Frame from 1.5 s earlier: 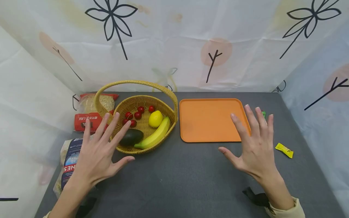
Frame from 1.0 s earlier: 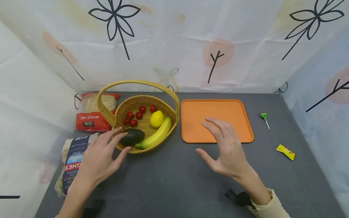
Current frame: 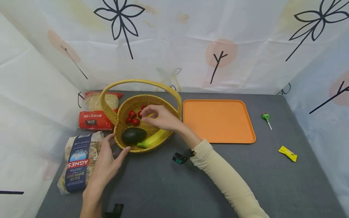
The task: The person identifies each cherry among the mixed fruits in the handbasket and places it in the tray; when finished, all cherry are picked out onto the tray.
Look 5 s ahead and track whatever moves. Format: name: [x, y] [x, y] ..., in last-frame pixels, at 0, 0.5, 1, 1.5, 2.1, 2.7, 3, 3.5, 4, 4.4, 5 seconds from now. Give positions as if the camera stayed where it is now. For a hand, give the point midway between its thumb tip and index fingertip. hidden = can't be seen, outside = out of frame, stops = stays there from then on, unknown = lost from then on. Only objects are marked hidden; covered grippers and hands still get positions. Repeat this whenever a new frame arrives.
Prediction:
red cherry: [136, 122] [136, 122] [134, 123] [136, 121] [169, 130] [203, 116] [199, 108] [190, 108] stops
right hand: [140, 119] [131, 120] [131, 124] [133, 122] [165, 133] [199, 119] [196, 110] [187, 108] [188, 107] [190, 106] [177, 121]

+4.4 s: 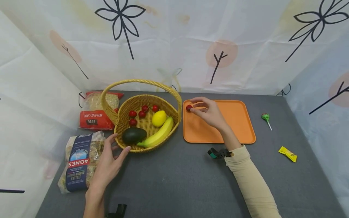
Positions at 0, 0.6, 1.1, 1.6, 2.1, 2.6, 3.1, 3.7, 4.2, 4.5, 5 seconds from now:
red cherry: [133, 122] [133, 122] [133, 122] [133, 122] [133, 118] [133, 115] [146, 118] [197, 107] [203, 108] stops
right hand: [190, 106] [177, 121] [142, 121] [128, 118] [125, 122] [128, 117] [142, 120] [194, 111] [201, 108] stops

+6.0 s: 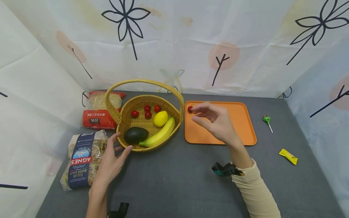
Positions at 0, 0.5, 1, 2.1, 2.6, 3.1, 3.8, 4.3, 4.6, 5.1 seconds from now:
red cherry: [148, 114] [148, 114] [148, 114] hidden [140, 120] [138, 122] [149, 123] [181, 126] [201, 117] [219, 110]
right hand: [193, 116] [162, 122] [135, 116] [135, 115] [137, 121] [135, 124] [146, 125] [180, 128] [198, 119] [217, 110]

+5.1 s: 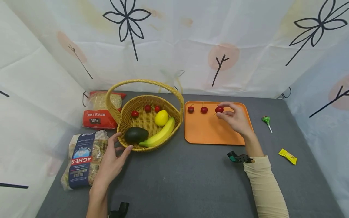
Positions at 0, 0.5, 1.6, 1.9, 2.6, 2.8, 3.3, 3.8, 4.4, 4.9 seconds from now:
right hand: [217, 111] [218, 109] [218, 108] [214, 107] [181, 121] [166, 121] [137, 113] [131, 112] stops

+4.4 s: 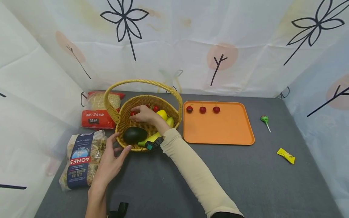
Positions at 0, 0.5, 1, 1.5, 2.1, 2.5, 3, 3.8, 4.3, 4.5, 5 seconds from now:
red cherry: [133, 113] [133, 110] [141, 116] [180, 127] [191, 125] stops
right hand: [128, 114] [129, 111] [138, 118] [180, 130] [189, 127] [188, 127] [190, 122] [163, 127] [140, 111] [138, 107] [136, 107]

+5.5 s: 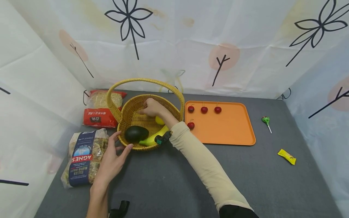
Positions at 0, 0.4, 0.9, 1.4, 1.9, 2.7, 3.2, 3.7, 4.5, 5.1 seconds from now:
red cherry: [144, 108] [143, 108] [141, 112] [172, 123] [199, 121] [205, 125] stops
right hand: [139, 113] [136, 110] [137, 114] [170, 126] [196, 123] [202, 124] [204, 120] [192, 119] [144, 110] [139, 110]

